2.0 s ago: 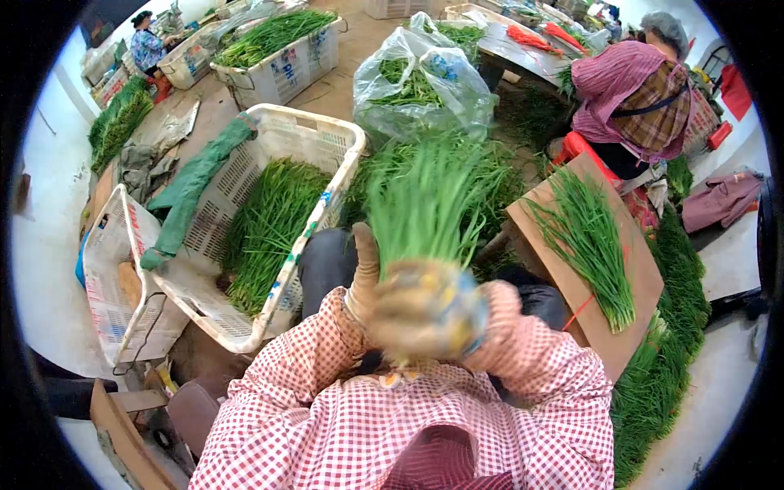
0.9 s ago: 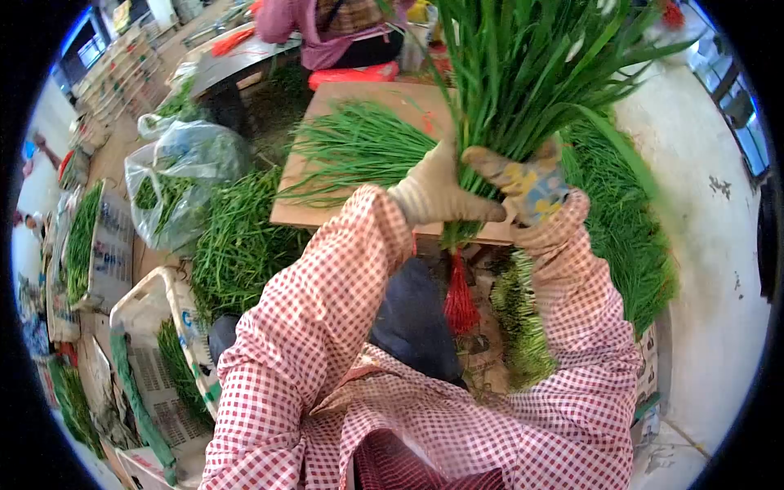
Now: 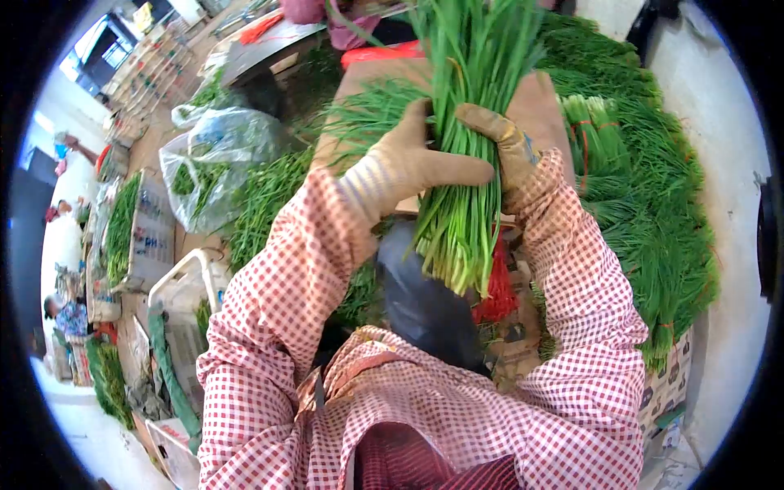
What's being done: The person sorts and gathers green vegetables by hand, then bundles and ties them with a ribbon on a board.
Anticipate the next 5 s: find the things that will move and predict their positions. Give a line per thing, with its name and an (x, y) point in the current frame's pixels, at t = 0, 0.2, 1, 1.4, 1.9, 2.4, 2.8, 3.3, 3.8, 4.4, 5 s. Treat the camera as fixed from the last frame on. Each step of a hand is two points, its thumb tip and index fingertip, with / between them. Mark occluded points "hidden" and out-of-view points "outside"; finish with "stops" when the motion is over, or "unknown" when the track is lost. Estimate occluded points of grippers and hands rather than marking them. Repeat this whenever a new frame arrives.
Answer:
bunch of green chives: (468, 129) (321, 178) (206, 284) (212, 285) (199, 279) (197, 282) (197, 283) (211, 262) (240, 245) (258, 253) (243, 272)
left hand: (486, 176)/(449, 112) (315, 205)/(335, 166) (214, 281)/(222, 263) (218, 278)/(225, 264) (192, 267)/(197, 260) (186, 273)/(191, 266) (187, 278)/(195, 266) (235, 263)/(240, 257) (258, 263)/(260, 245) (302, 300)/(304, 288) (286, 314)/(291, 284)
right hand: (465, 110)/(444, 106) (314, 165)/(302, 173) (242, 320)/(233, 281) (249, 314)/(247, 305) (269, 323)/(254, 310) (280, 331)/(276, 325) (245, 253)/(257, 230) (288, 313)/(283, 248) (302, 323)/(300, 269) (301, 269)/(293, 260) (279, 336)/(276, 297)

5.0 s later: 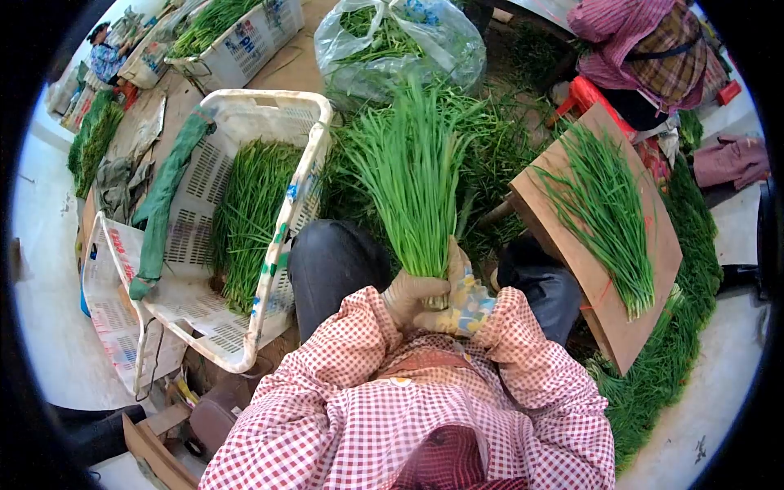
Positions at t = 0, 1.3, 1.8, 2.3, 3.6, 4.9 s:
bunch of green chives: (419, 196) (436, 199) (429, 191) (434, 192) (430, 176) (682, 277)
left hand: (450, 291)/(462, 255) (450, 302)/(461, 274) (443, 296)/(450, 268) (438, 293)/(442, 268) (448, 285)/(411, 244) (661, 347)/(669, 334)
right hand: (415, 304)/(428, 251) (482, 161)/(478, 141) (477, 171)/(480, 167) (496, 161)/(490, 151) (422, 234)/(427, 216) (631, 327)/(653, 296)

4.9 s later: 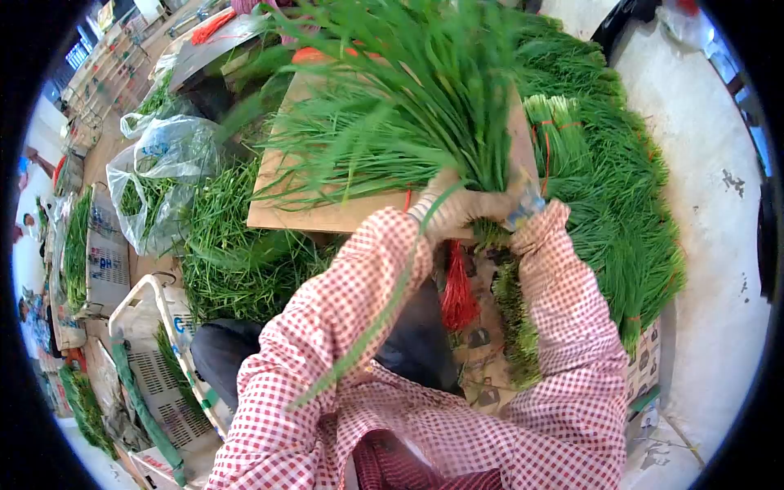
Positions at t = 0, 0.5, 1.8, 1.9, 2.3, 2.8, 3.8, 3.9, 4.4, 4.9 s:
bunch of green chives: (453, 110) (254, 273) (174, 358) (169, 359) (177, 344) (157, 335) (165, 328) (158, 330) (128, 339) (169, 302)
left hand: (501, 205)/(508, 177) (234, 258)/(251, 231) (152, 362)/(147, 323) (149, 361)/(143, 324) (153, 343)/(151, 307) (139, 335)/(139, 314) (157, 323)/(160, 311) (145, 326)/(148, 312) (117, 332)/(120, 315) (166, 286)/(174, 275)
right hand: (456, 217)/(459, 160) (301, 268)/(280, 226) (251, 369)/(261, 356) (271, 372)/(278, 353) (250, 348)/(259, 344) (360, 400)/(359, 380) (226, 326)/(237, 330) (231, 358)/(240, 353) (224, 332)/(203, 256) (245, 332)/(231, 282)

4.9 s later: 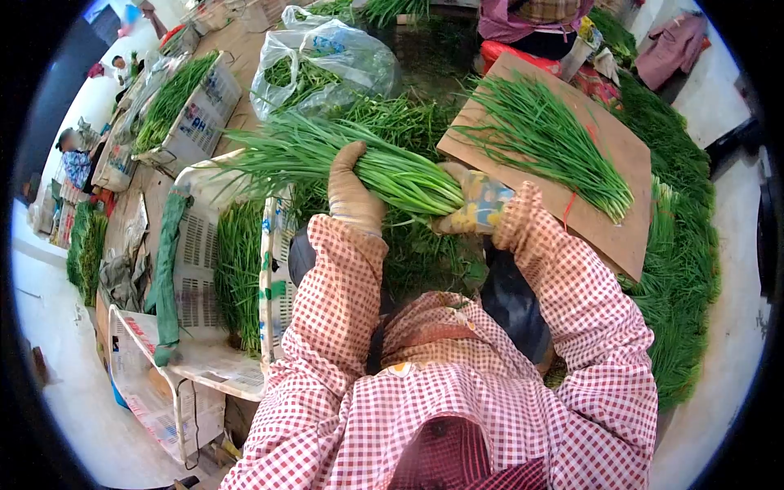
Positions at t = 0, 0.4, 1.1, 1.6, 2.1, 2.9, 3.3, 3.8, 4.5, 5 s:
bunch of green chives: (349, 159) (359, 143) (369, 171) (367, 171) (319, 170) (289, 191) (305, 152) (337, 92) (371, 162) (471, 245)
left hand: (354, 143)/(365, 141) (340, 123)/(357, 117) (344, 155)/(363, 141) (341, 152)/(363, 139) (284, 156)/(303, 139) (293, 196)/(299, 177) (310, 164)/(316, 141) (349, 100)/(366, 86) (464, 259)/(467, 227) (473, 311)/(492, 276)
right hand: (436, 225)/(436, 177) (438, 213)/(451, 188) (414, 200)/(416, 199) (446, 211)/(442, 201) (483, 272)/(482, 237) (361, 264)/(354, 191) (372, 218)/(382, 165) (405, 180)/(407, 129) (450, 170)/(422, 130) (548, 274)/(535, 236)

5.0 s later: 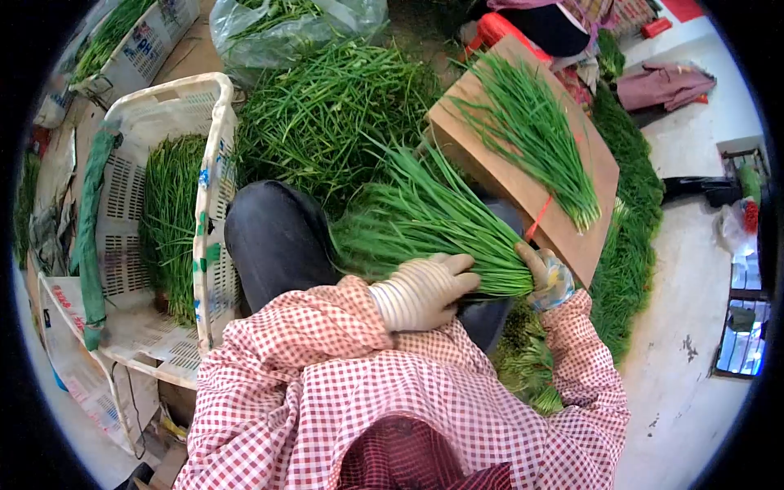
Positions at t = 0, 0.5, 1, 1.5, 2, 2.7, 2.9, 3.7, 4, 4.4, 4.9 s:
bunch of green chives: (447, 233) (453, 243) (444, 236) (396, 147) (358, 84) (361, 148) (372, 124) (463, 248) (452, 245) (448, 65) (505, 175)
left hand: (452, 311)/(476, 277) (436, 208)/(425, 196) (439, 235)/(431, 225) (270, 178)/(256, 141) (502, 293)/(511, 238) (444, 217)/(436, 194) (443, 289)/(444, 272) (371, 180)/(423, 166) (292, 127)/(313, 128) (498, 365)/(554, 284) (456, 128)/(492, 120)
right hand: (522, 277)/(521, 241) (524, 281)/(512, 251) (509, 276)/(509, 242) (488, 170)/(489, 129) (476, 119)/(461, 87) (461, 187)/(452, 146) (472, 165)/(466, 127) (536, 315)/(538, 294) (555, 289)/(541, 280) (538, 106)/(531, 96) (549, 211)/(534, 209)

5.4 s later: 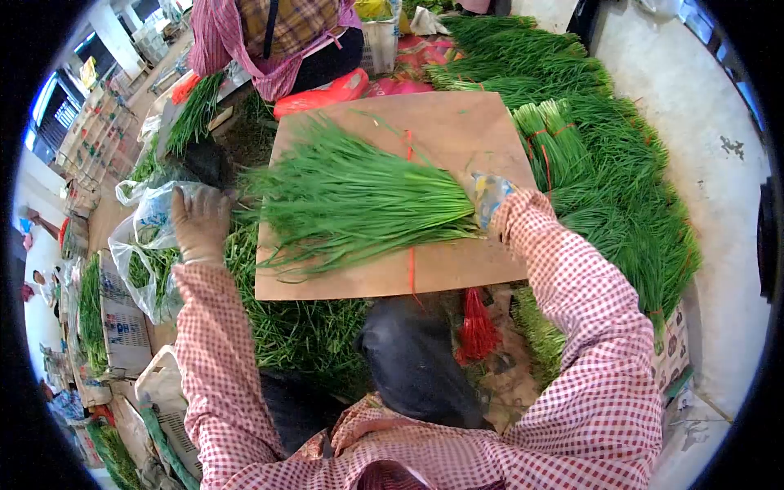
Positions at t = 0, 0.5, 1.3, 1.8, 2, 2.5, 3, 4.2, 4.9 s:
bunch of green chives: (374, 206) (374, 192) (378, 195) (362, 197) (350, 195) (347, 198) (355, 201) (358, 195) (353, 191)
left hand: (179, 195)/(185, 185) (426, 237)/(446, 166) (432, 239)/(443, 171) (428, 229)/(426, 156) (424, 232)/(425, 159) (422, 240)/(420, 172) (346, 189)/(334, 183) (359, 194)/(342, 187) (352, 181)/(347, 182)
right hand: (456, 169)/(464, 178) (461, 196)/(466, 178) (512, 317)/(501, 283) (449, 219)/(443, 157) (447, 228)/(443, 161) (444, 227)/(432, 157) (444, 227)/(424, 161) (444, 220)/(429, 158) (444, 219)/(426, 160)

